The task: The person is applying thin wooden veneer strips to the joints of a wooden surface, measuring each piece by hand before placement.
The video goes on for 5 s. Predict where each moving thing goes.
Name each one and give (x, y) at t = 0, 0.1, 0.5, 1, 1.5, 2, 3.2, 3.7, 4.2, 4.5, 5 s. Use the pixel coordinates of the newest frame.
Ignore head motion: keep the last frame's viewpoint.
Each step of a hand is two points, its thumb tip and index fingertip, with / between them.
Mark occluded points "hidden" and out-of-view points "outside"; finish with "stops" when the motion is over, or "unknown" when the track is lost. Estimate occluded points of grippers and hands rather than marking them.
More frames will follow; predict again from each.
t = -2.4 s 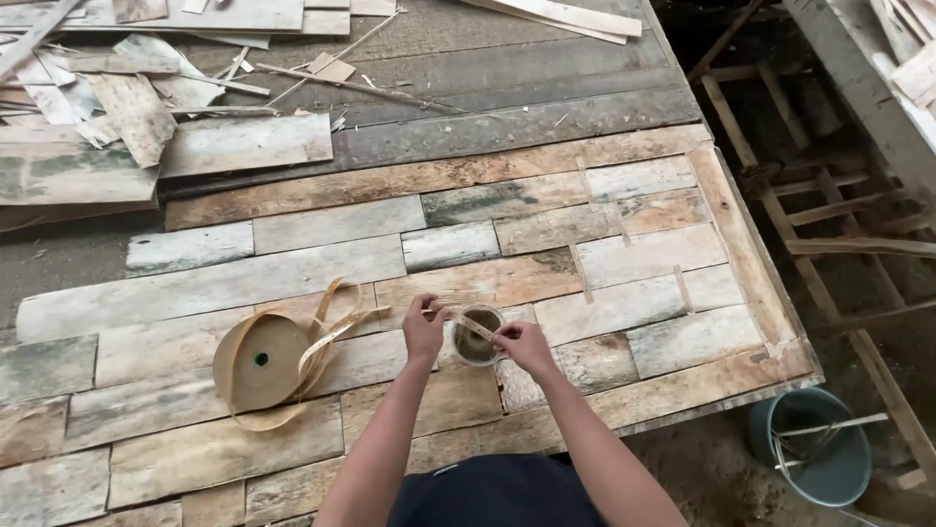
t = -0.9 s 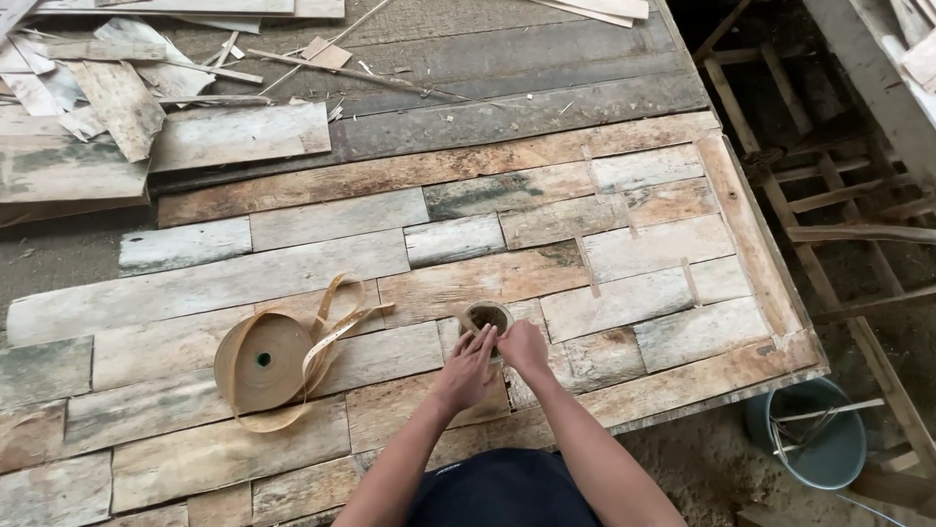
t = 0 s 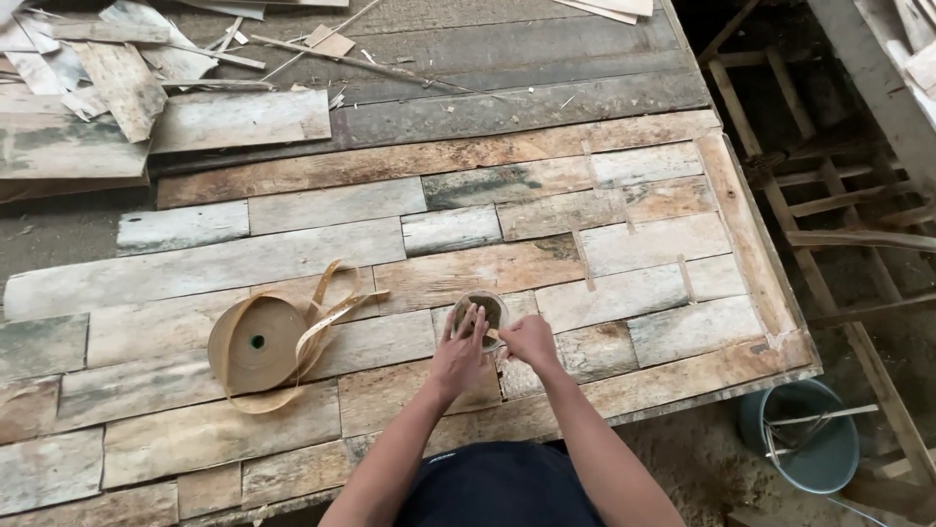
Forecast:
short tan veneer strip: (486, 331) (490, 332) (511, 307) (518, 277) (506, 253) (503, 232) (499, 232) (500, 231) (501, 228) (504, 235) (502, 241)
left hand: (487, 360)/(485, 311) (488, 361)/(485, 312) (492, 364)/(491, 315) (477, 267)/(498, 268) (486, 225)/(483, 225) (491, 197)/(490, 195) (492, 192)/(490, 193) (490, 194)/(486, 190) (487, 187)/(495, 190) (476, 218)/(503, 200) (476, 232)/(499, 206)
right hand: (496, 337)/(501, 349) (500, 336)/(506, 345) (526, 300)/(528, 306) (534, 266)/(533, 269) (532, 268)/(532, 274) (520, 251)/(522, 257) (514, 245)/(512, 245) (514, 244)/(515, 247) (514, 244)/(515, 247) (516, 247)/(516, 248) (512, 251)/(510, 253)

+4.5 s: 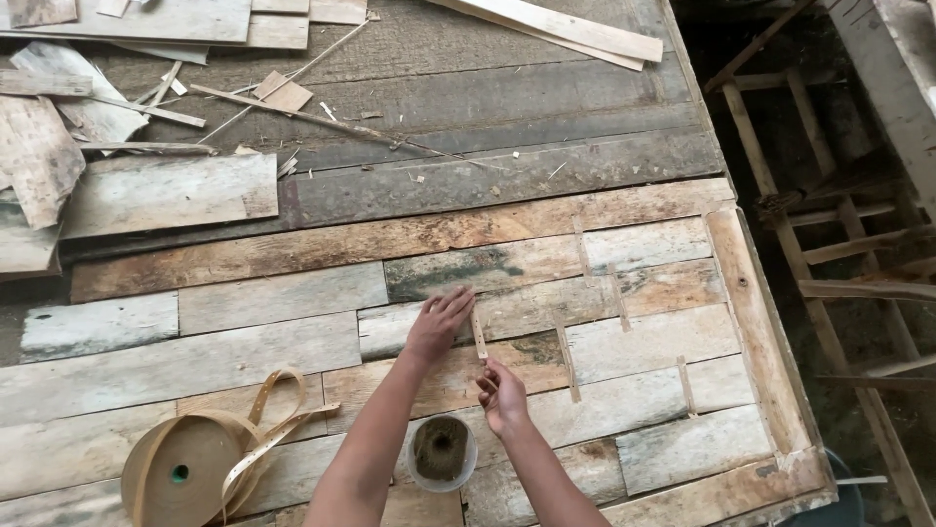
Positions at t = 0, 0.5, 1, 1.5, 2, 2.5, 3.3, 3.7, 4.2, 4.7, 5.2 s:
left hand: (445, 319)/(476, 299) (445, 334)/(472, 304) (452, 334)/(474, 310) (454, 337)/(474, 314) (454, 340)/(474, 315) (449, 334)/(471, 303) (452, 325)/(472, 295) (454, 326)/(473, 295) (438, 335)/(464, 298) (318, 424)/(313, 420) (268, 444)/(270, 424)
right hand: (489, 361)/(489, 360) (484, 364)/(483, 363) (485, 364)/(480, 361) (484, 369)/(483, 368) (489, 360)/(469, 336) (495, 383)/(469, 352) (492, 378)/(471, 346) (485, 376)/(471, 343) (491, 391)/(483, 361) (467, 412)/(469, 423) (449, 453)/(438, 447)

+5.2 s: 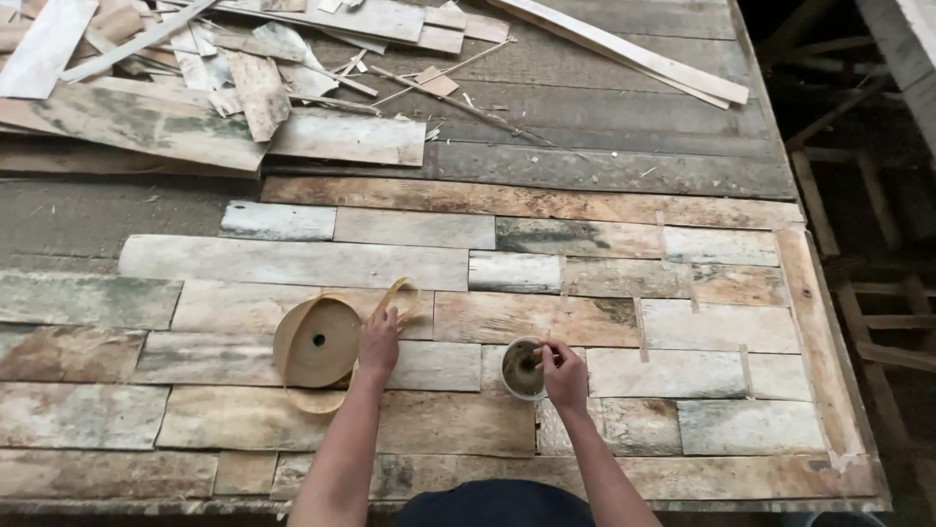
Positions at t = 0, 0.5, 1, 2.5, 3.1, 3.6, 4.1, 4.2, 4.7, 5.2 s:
short tan veneer strip: hidden hidden hidden hidden hidden (449, 341) (478, 338) (495, 338) (523, 357) (518, 352)
left hand: (391, 328)/(395, 313) (490, 341)/(483, 315) (434, 366)/(442, 341) (495, 374)/(517, 350) (475, 371)/(500, 350) (458, 309)/(462, 272) (479, 307)/(470, 271) (481, 313)/(470, 277) (462, 399)/(470, 388) (419, 375)/(422, 378)
right hand: (548, 347)/(539, 343) (501, 349)/(497, 346) (506, 380)/(504, 397) (496, 377)/(500, 370) (484, 376)/(484, 373) (451, 374)/(456, 363) (483, 352)/(480, 348) (500, 354)/(499, 346) (531, 367)/(530, 359) (538, 378)/(538, 371)

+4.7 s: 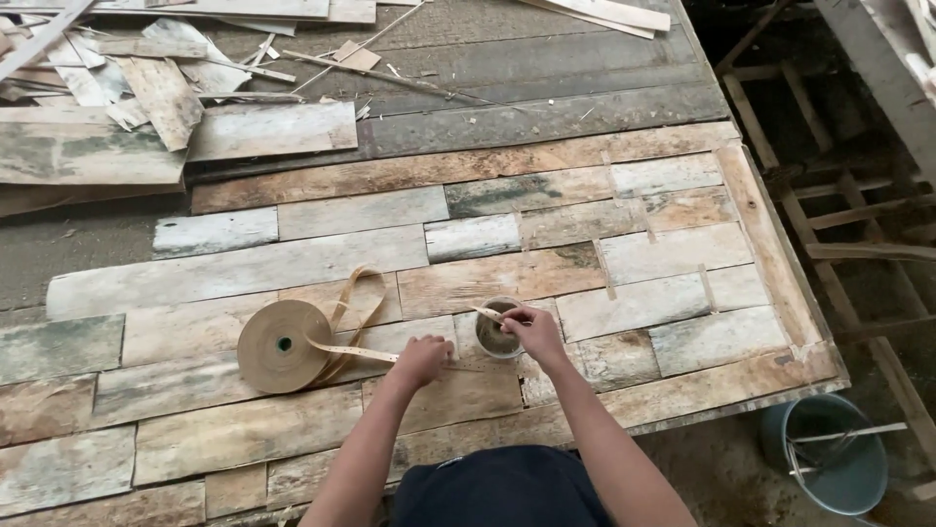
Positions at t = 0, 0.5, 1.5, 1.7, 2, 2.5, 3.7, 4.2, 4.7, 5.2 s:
small plastic cup: (499, 329) (499, 329) (499, 329) (499, 329) (499, 329) (499, 329) (500, 319) (463, 293) stops
short tan veneer strip: (493, 315) (488, 312) (479, 319) (489, 314) (486, 310) (488, 311) (561, 310) (586, 282) (559, 312) (564, 317)
left hand: (444, 369)/(450, 357) (397, 355)/(400, 358) (499, 367)/(511, 320) (505, 366)/(507, 318) (504, 362)/(503, 311) (504, 362)/(503, 311) (499, 351)/(514, 326) (491, 327)/(492, 291) (534, 321)/(544, 294) (535, 314)/(553, 292)
right hand: (503, 323)/(500, 315) (511, 332)/(511, 326) (515, 326)/(520, 323) (513, 327)/(518, 323) (510, 326)/(519, 323) (506, 329)/(512, 343) (579, 312)/(580, 320) (590, 284)/(590, 289) (572, 337)/(570, 342) (571, 344)/(570, 346)

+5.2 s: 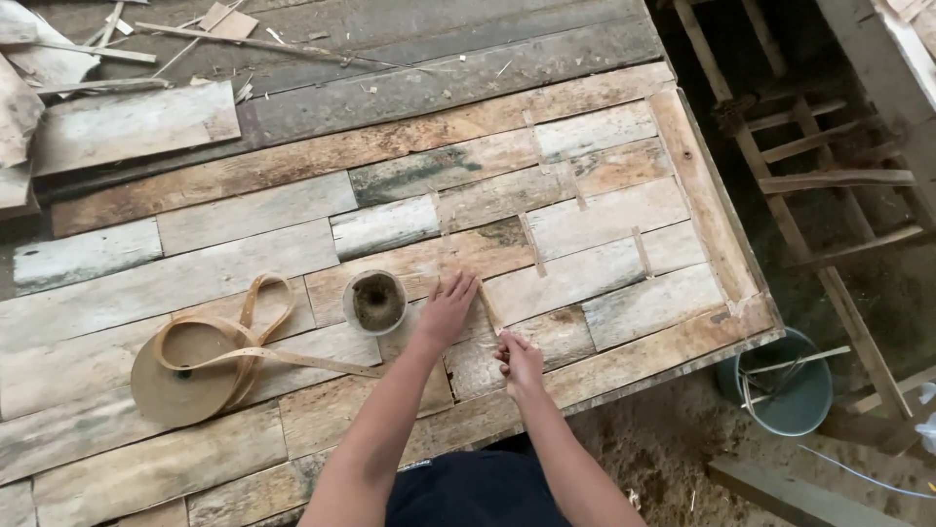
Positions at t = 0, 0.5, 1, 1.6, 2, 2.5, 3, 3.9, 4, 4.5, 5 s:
left hand: (458, 311)/(477, 283) (454, 311)/(472, 279) (459, 314)/(479, 286) (460, 311)/(480, 285) (460, 311)/(481, 286) (463, 315)/(483, 289) (461, 321)/(484, 291) (466, 316)/(481, 285) (464, 316)/(482, 284) (499, 349)/(501, 320) (504, 365)/(504, 336)
right hand: (500, 336)/(500, 337) (497, 336)/(499, 338) (498, 336)/(499, 340) (499, 335)/(499, 339) (514, 328)/(510, 325) (511, 343)/(491, 315) (509, 328)/(486, 301) (517, 325)/(491, 304) (519, 336)/(491, 314) (529, 343)/(497, 318) (519, 331)/(488, 308)

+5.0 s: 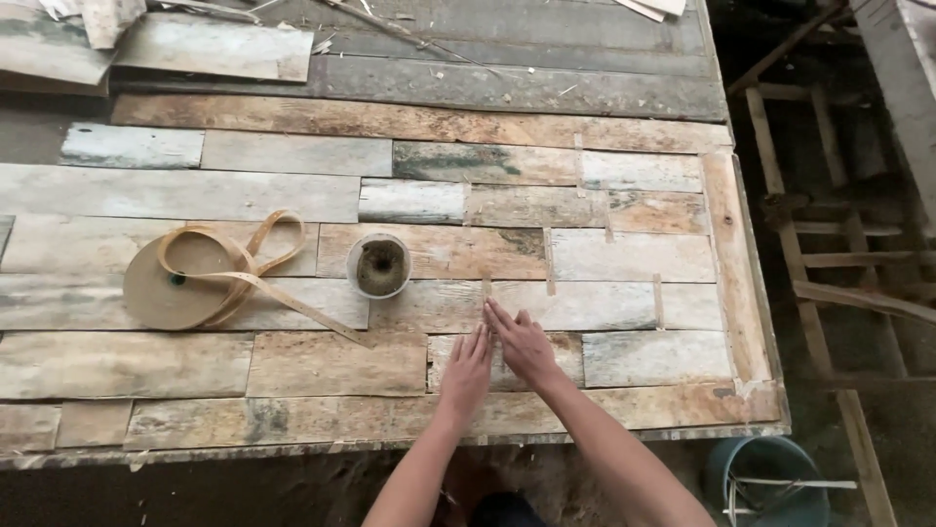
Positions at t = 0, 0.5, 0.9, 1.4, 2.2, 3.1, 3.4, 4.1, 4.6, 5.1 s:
roll of tan veneer tape: (177, 278) (177, 278) (177, 278) (177, 278) (177, 278) (177, 278) (175, 282) (139, 278) stops
left hand: (485, 368)/(494, 339) (490, 373)/(496, 346) (490, 370)/(497, 338) (494, 378)/(496, 346) (319, 337)/(333, 312) (320, 336)/(324, 317) (314, 335)/(321, 321) (362, 304)/(367, 293) (321, 253)/(320, 245) (327, 293)/(339, 277)
right hand: (510, 337)/(486, 305) (502, 320)/(481, 285) (500, 319)/(481, 288) (504, 356)/(486, 330) (484, 346)/(489, 346) (452, 353)/(461, 343) (402, 360)/(403, 360) (328, 330)/(350, 317) (340, 291)/(344, 287) (321, 295)/(322, 287)

